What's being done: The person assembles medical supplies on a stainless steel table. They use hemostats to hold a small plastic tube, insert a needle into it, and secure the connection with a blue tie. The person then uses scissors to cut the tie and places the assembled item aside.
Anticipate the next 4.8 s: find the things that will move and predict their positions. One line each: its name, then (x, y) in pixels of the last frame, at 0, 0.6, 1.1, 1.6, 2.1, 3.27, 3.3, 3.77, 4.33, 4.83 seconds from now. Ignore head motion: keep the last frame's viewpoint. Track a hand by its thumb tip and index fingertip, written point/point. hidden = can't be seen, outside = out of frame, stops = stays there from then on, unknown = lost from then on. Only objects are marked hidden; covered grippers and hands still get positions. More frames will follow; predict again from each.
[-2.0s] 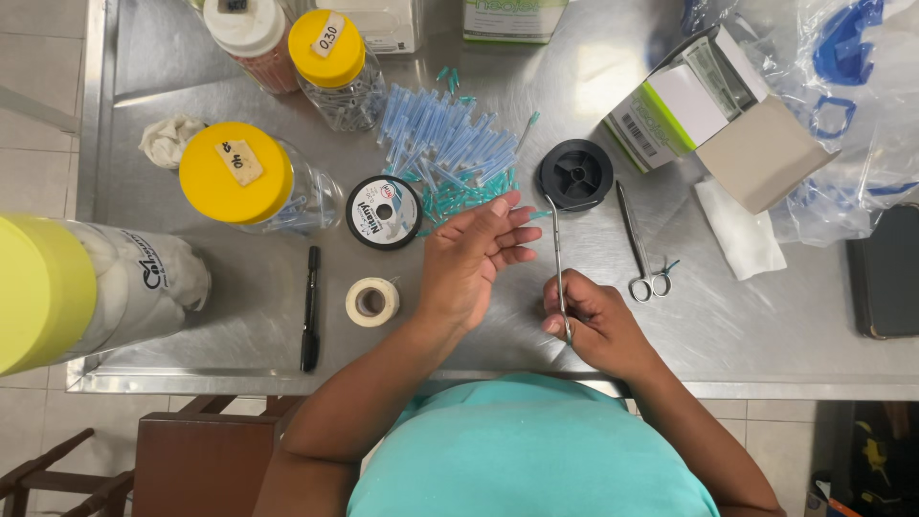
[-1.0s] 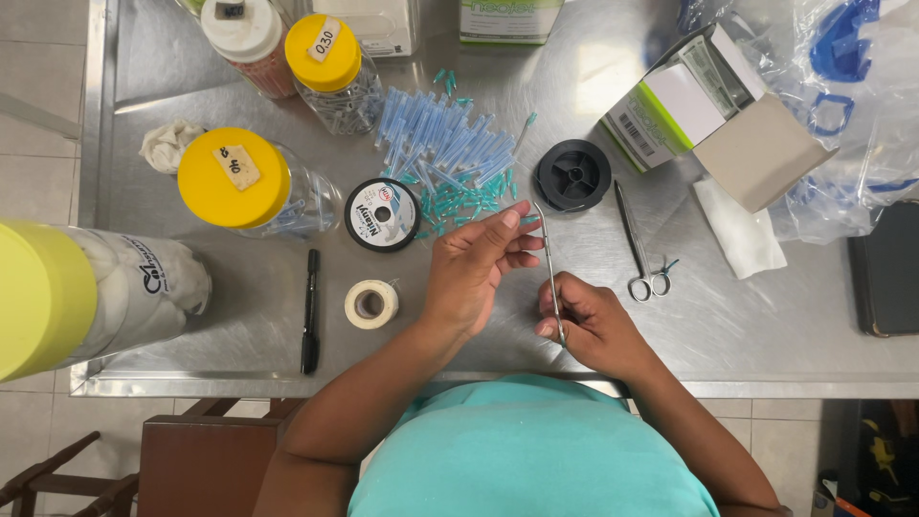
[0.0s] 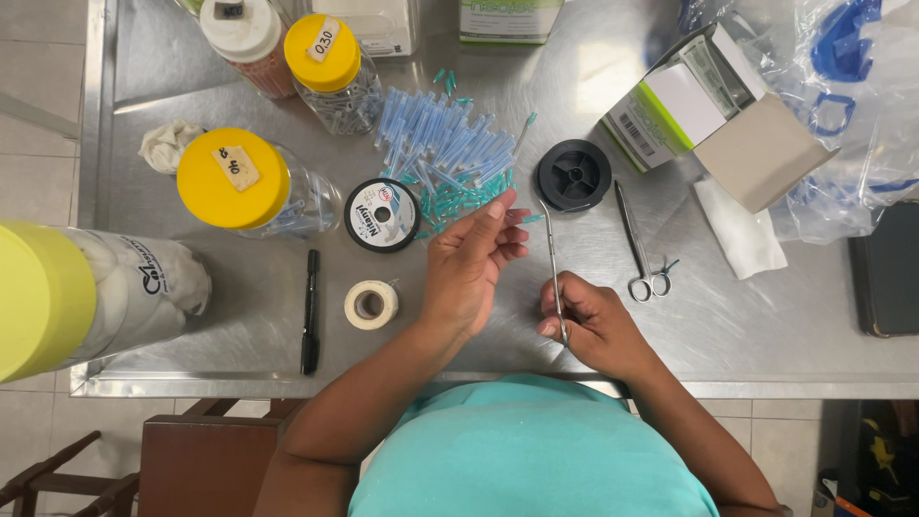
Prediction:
curved steel hemostat: (554, 269) (554, 269) (555, 270) (552, 270) (550, 278) (540, 306) (538, 306) (531, 315) stops
thin metal needle with clear nylon thread: hidden hidden hidden hidden (559, 215) hidden hidden (548, 207) (555, 237) hidden
left hand: (501, 209)/(511, 193) (512, 218)/(513, 206) (507, 214)/(511, 204) (527, 227)/(521, 205) (523, 224)/(531, 222) (491, 196)/(498, 198) (490, 195)/(497, 197) (514, 211)/(520, 216) (539, 234)/(540, 243) (486, 191)/(490, 200)
right hand: (537, 325)/(545, 314) (537, 325)/(545, 314) (538, 325)/(546, 314) (538, 325)/(544, 315) (545, 331)/(544, 326) (561, 351)/(563, 295) (567, 349)/(564, 296) (553, 319)/(546, 294) (573, 231)/(575, 232) outside

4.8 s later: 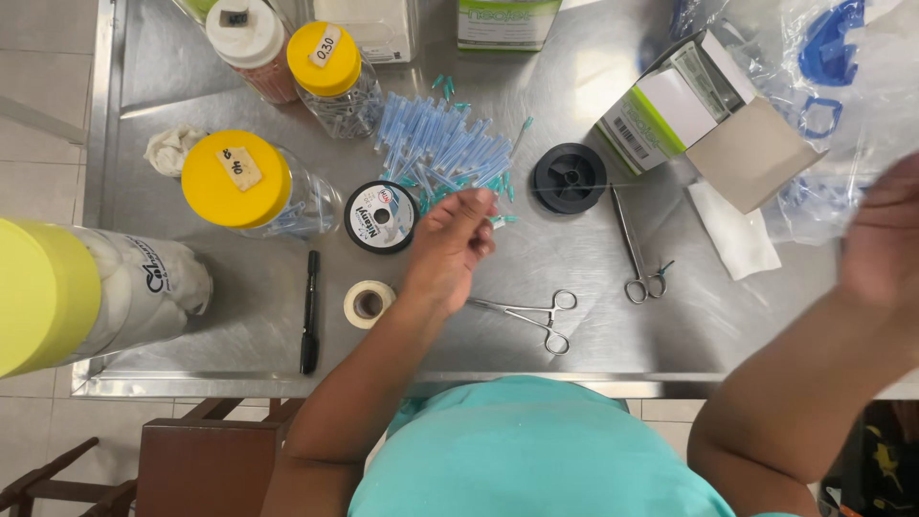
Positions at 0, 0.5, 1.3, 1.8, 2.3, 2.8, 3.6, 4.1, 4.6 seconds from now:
curved steel hemostat: (528, 314) (528, 314) (528, 314) (528, 314) (528, 317) (557, 338) (559, 283) (561, 286) (571, 284)
left hand: (483, 194)/(488, 203) (440, 174)/(441, 161) (524, 250)/(517, 242) (510, 265)/(499, 264) (529, 247)/(527, 236) (524, 239)/(523, 228) (544, 256)/(545, 243) (542, 260)/(544, 246) (537, 245)/(540, 240)

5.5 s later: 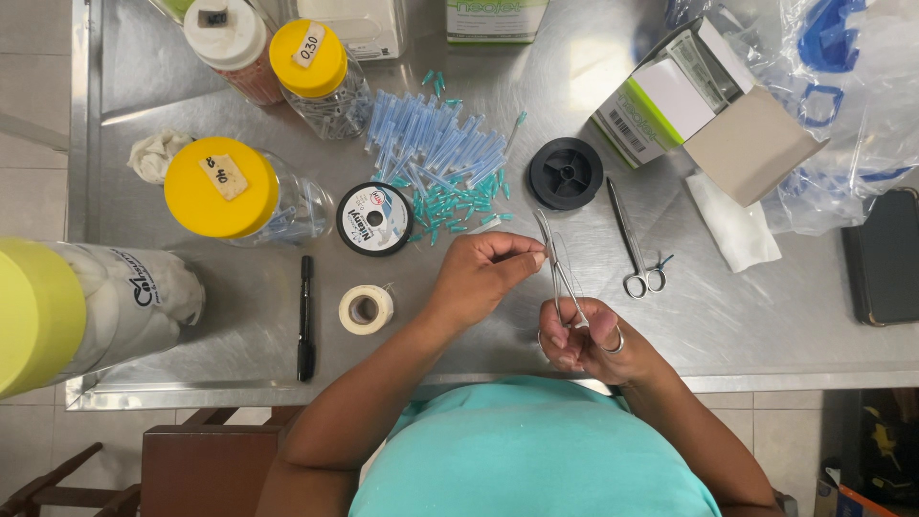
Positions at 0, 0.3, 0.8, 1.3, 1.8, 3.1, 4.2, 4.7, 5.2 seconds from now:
curved steel hemostat: (560, 281) (564, 285) (563, 287) (582, 285) (552, 328) stops
thin metal needle with clear nylon thread: (550, 254) (552, 254) (549, 256) (545, 241) (532, 177) (537, 233) (529, 230) (541, 234) (559, 245)
left hand: (542, 257)/(544, 247) (542, 260)/(547, 249) (539, 261)/(545, 249) (532, 245)/(534, 235) (513, 217)/(510, 213) (531, 243)/(534, 235) (509, 224)/(515, 203) (529, 238)/(538, 215) (540, 259)/(549, 235)
right hand: (616, 315)/(558, 343) (592, 314)/(575, 349) (608, 313)/(572, 354) (602, 340)/(549, 333) (586, 371)/(575, 304) (542, 220)/(541, 227) (547, 244)/(540, 244) (555, 247)/(550, 245) (572, 238)/(564, 241)

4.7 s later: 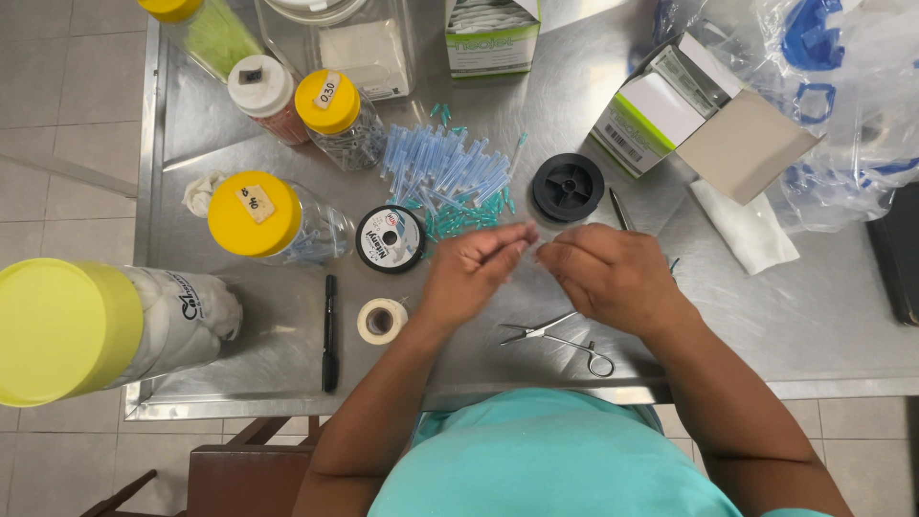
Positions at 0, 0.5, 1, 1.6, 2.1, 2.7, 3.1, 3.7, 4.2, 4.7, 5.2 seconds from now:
thin metal needle with clear nylon thread: (537, 244) (555, 254) (544, 239) (553, 235) (548, 240) (526, 239) (541, 255) (539, 264) (520, 263) (535, 264) (542, 255)
left hand: (527, 249)/(534, 227) (539, 268)/(547, 245) (536, 253)/(541, 234) (531, 258)/(537, 244) (536, 259)/(539, 240) (527, 242)/(523, 222) (533, 262)/(533, 240) (533, 275)/(520, 248) (526, 280)/(514, 251) (529, 273)/(527, 237) (536, 261)/(536, 251)
right hand: (549, 254)/(545, 253) (563, 245)/(557, 248) (553, 252)/(547, 246) (571, 232)/(574, 227) (558, 235)/(558, 233) (538, 249)/(528, 241) (540, 255)/(544, 244) (543, 265)/(554, 256) (534, 284)/(518, 261) (538, 259)/(541, 260) (548, 245)/(547, 251)

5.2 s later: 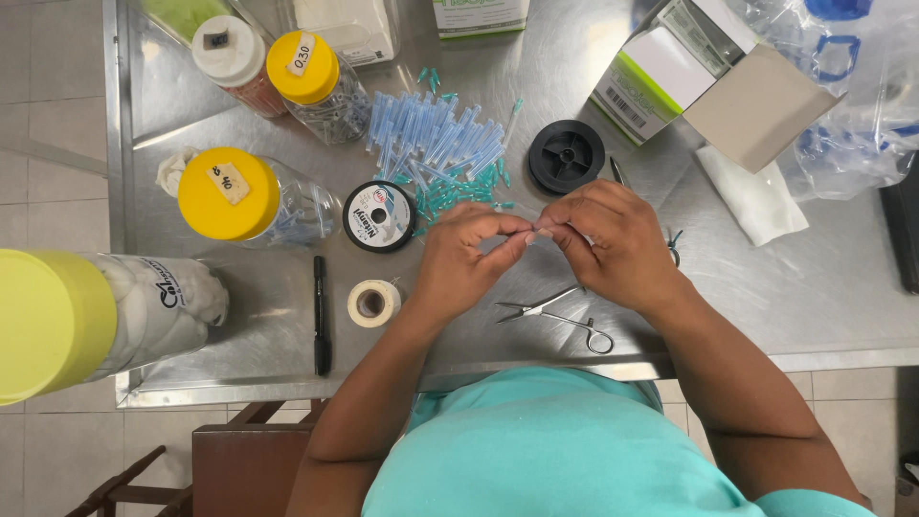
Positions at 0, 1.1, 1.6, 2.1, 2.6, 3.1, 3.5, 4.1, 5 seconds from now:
thin metal needle with clear nylon thread: (537, 230) (509, 224) (522, 217) (547, 207) (536, 218) (533, 216) (537, 222) (537, 229) (536, 237)
left hand: (530, 236)/(531, 226) (514, 227)/(511, 224) (507, 215)/(513, 219) (489, 225)/(488, 215) (507, 228)/(524, 214) (509, 223)/(523, 218) (523, 228)/(530, 220) (529, 233)/(532, 221) (528, 244)/(529, 241)
right hand: (543, 220)/(542, 225) (517, 236)/(507, 220) (538, 219)/(541, 213) (562, 197)/(561, 201) (551, 209)/(551, 212) (542, 209)/(544, 212) (537, 232)/(540, 199) (545, 230)/(541, 219) (545, 240)/(538, 235)

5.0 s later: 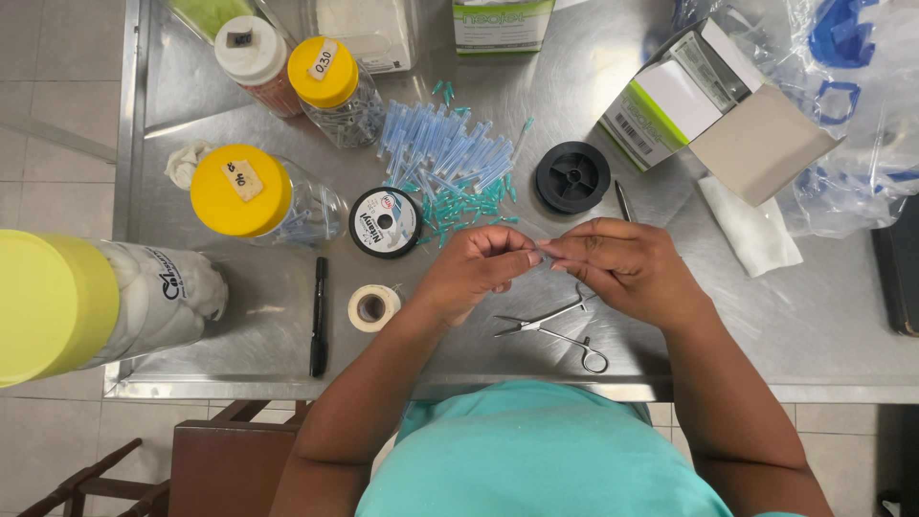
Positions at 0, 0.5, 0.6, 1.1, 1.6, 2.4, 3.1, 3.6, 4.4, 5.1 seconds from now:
thin metal needle with clear nylon thread: (544, 254) (548, 270) (549, 272) (550, 268) (546, 250) hidden hidden hidden hidden hidden
hypodermic needle with teal hub: hidden hidden hidden hidden hidden hidden (592, 190) (554, 251) (529, 253) (529, 253)
left hand: (535, 261)/(536, 257) (537, 275)/(540, 269) (539, 279)/(542, 272) (543, 275)/(550, 267) (535, 262)/(541, 233) (479, 149)/(461, 141) (585, 197)/(587, 175) (541, 259)/(534, 260) (498, 276)/(492, 259) (537, 204)/(544, 185)
right hand: (553, 259)/(547, 253) (558, 272)/(553, 266) (557, 274)/(552, 267) (556, 271)/(556, 265) (549, 250)/(551, 246) (623, 188)/(619, 190) (611, 187)/(613, 185) (571, 232)/(583, 250) (553, 241)/(564, 203) (555, 232)/(561, 135)

